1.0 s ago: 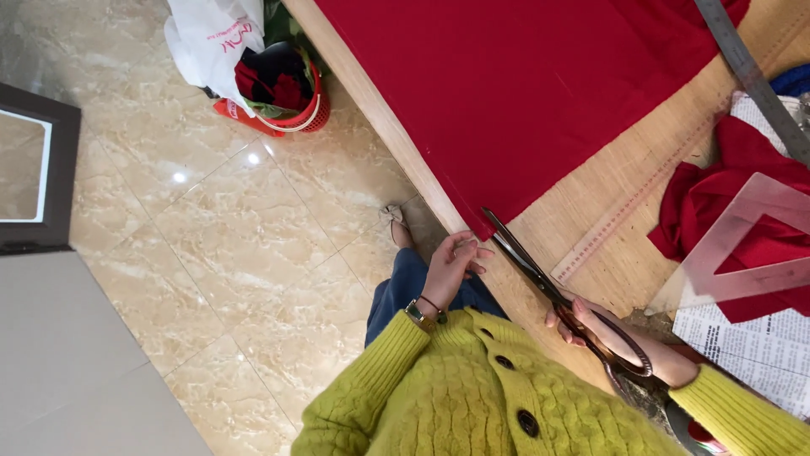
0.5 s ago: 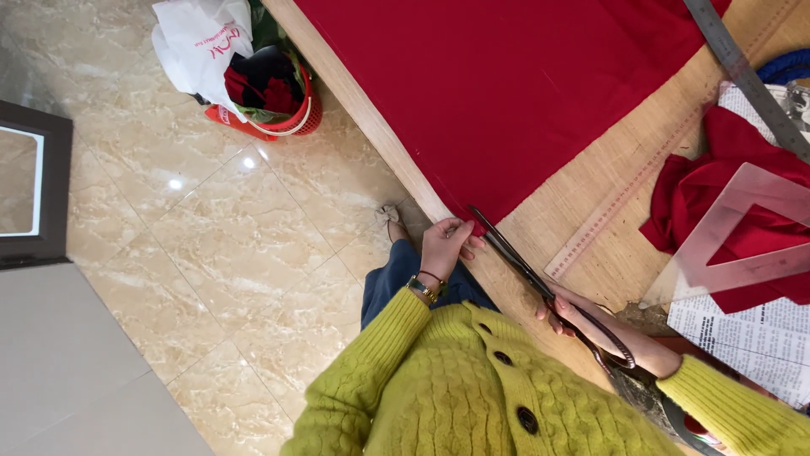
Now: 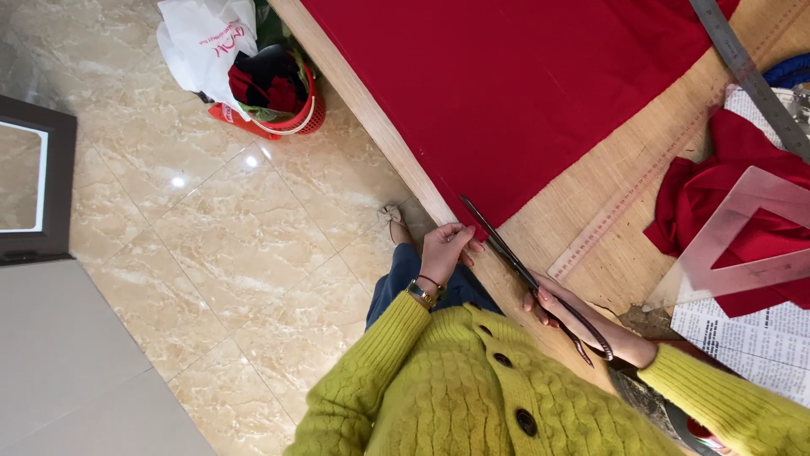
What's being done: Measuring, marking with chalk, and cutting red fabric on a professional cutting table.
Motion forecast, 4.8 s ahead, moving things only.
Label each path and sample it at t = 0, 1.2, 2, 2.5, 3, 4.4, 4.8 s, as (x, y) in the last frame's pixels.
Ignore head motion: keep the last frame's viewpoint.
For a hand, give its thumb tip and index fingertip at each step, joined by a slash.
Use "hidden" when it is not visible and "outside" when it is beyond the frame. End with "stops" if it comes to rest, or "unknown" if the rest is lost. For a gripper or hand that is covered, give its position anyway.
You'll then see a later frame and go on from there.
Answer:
large tailor's scissors: (537, 286) (548, 297) (513, 255) (512, 254) (546, 281) (607, 311) (602, 297)
left hand: (473, 227)/(474, 232) (447, 215)/(453, 220) (462, 227)/(465, 229) (460, 228)/(462, 235) (409, 179)/(392, 175) (481, 224)/(473, 184) (490, 246)/(488, 229)
right hand: (541, 289)/(518, 270) (558, 291)/(534, 288) (517, 252)/(494, 263) (515, 251)/(493, 258) (553, 269)/(534, 306) (618, 313)/(612, 335) (616, 293)/(614, 336)

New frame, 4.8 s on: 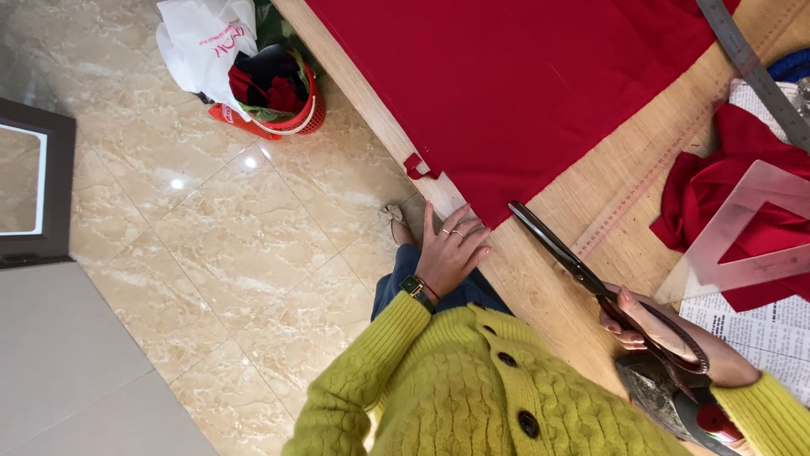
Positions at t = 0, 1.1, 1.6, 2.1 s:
large tailor's scissors: (604, 294) (507, 238) (495, 225) (475, 198)
large red fabric sheet: (509, 86) (510, 71) (506, 67) (506, 60)
left hand: (490, 244)/(489, 227) (437, 175)/(435, 173) stops
right hand: (617, 290)/(616, 333) (510, 235)/(493, 257) (490, 218)/(471, 227) (475, 192)/(463, 213)

